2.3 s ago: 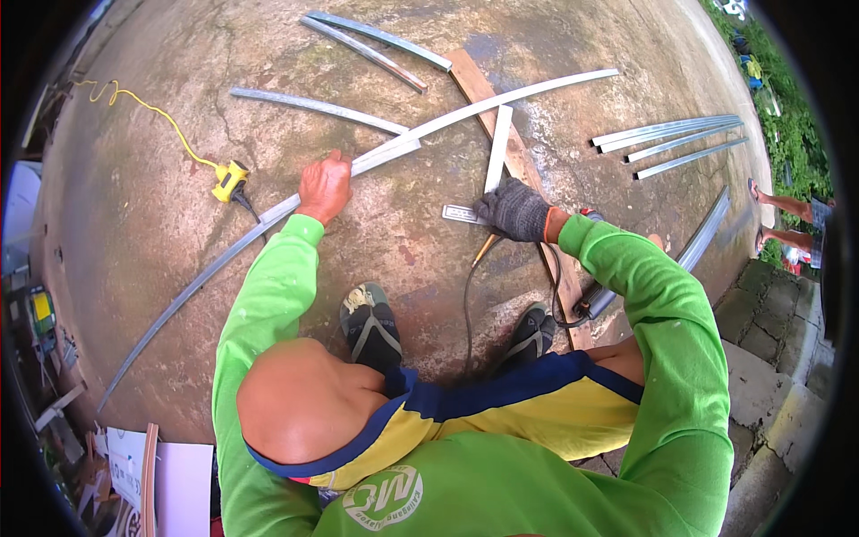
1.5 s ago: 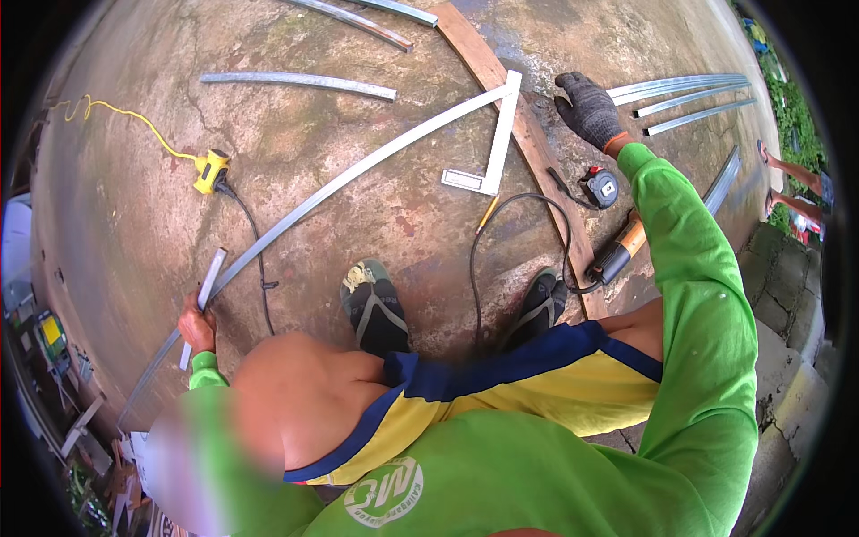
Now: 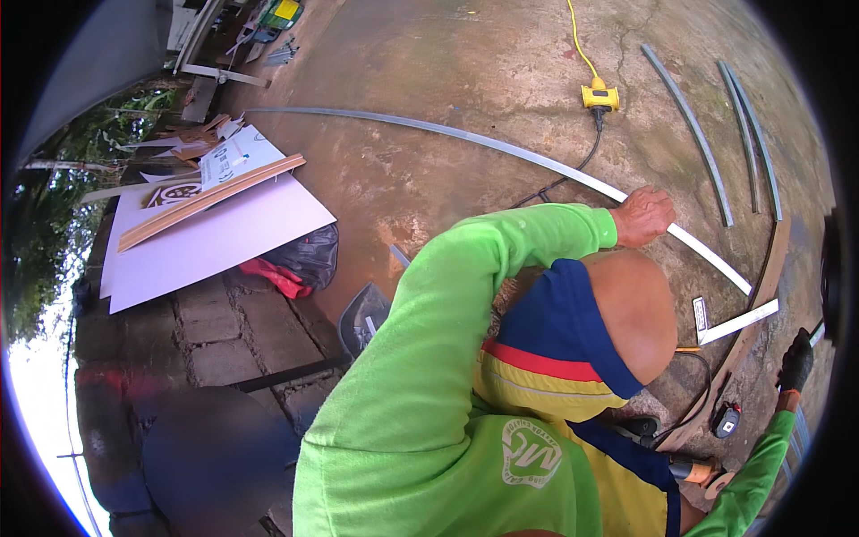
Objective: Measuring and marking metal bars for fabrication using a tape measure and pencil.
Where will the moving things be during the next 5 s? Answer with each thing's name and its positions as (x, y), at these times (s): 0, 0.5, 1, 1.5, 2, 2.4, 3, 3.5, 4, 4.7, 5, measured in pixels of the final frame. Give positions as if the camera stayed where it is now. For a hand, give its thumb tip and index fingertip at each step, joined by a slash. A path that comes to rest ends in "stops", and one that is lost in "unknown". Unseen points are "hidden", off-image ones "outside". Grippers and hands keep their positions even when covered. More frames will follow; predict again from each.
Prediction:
long galvanized metal bar: (517, 152) (432, 150) (388, 180) hidden hidden hidden hidden hidden hidden hidden hidden
short galvanized metal bar: (816, 334) (822, 311) (826, 281) (761, 287) (763, 322) (782, 290) (766, 265) (761, 267) (755, 279) (743, 289) (744, 292)
steel try square: (727, 328) (727, 328) (727, 328) (727, 328) (727, 328) (727, 328) (730, 323) (718, 327) (699, 328) (685, 335) (678, 340)
left hand: (655, 227)/(658, 221) (483, 176)/(489, 166) (440, 215)/(449, 209) (730, 258)/(756, 254) (742, 314)/(767, 296) (769, 285)/(764, 274) (763, 277)/(754, 271) (754, 271)/(753, 261) (752, 282)/(756, 276) (739, 295)/(742, 283) (741, 305)/(745, 287)
right hand: (802, 332)/(798, 330) (802, 312)/(801, 305) (800, 315)/(796, 321) (769, 351)/(776, 333) (764, 355)/(770, 334) (771, 349)/(779, 334) (732, 326)/(733, 317) (696, 332)/(700, 328) (679, 336)/(684, 330) (668, 343)/(674, 333) (714, 366)/(716, 359)

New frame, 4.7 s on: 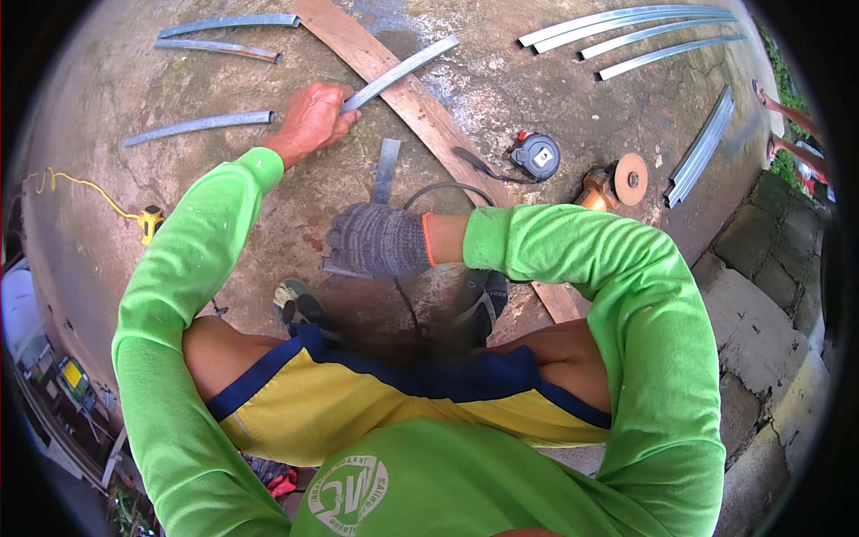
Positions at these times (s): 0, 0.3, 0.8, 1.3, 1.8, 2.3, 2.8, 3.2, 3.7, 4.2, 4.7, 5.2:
short galvanized metal bar: (365, 94) (371, 92) (369, 88) (389, 69) (371, 92) stops
steel try square: (378, 208) (375, 226) stops
black tape measure: (537, 156) (537, 156) (537, 156) (537, 156) (544, 162) (372, 149) (255, 283) (254, 295) (254, 310) stops
left hand: (357, 114)/(348, 103) (370, 113)/(355, 98) (383, 113)/(361, 95) (445, 131)/(448, 98) (522, 172)/(556, 139) (344, 181)/(362, 111) (255, 297)/(239, 275) (243, 302)/(223, 282) unknown
right hand: (353, 266)/(347, 251) (414, 195)/(411, 185) (598, 227)/(606, 219) (575, 222)/(572, 218) (576, 217)/(571, 214) (575, 216)/(570, 223) (566, 143)/(557, 140) (377, 191)/(298, 152) (304, 151)/(227, 111) unknown

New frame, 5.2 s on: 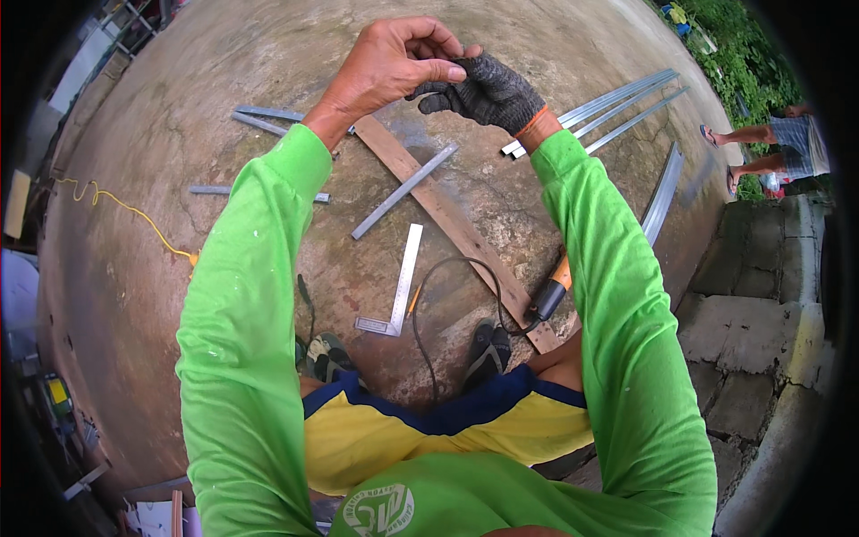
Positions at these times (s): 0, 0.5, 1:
left hand: (459, 65)/(453, 55) outside (424, 16)/(427, 13)
right hand: (467, 53)/(418, 58) (553, 22)/(452, 6) (543, 17)/(436, 12)

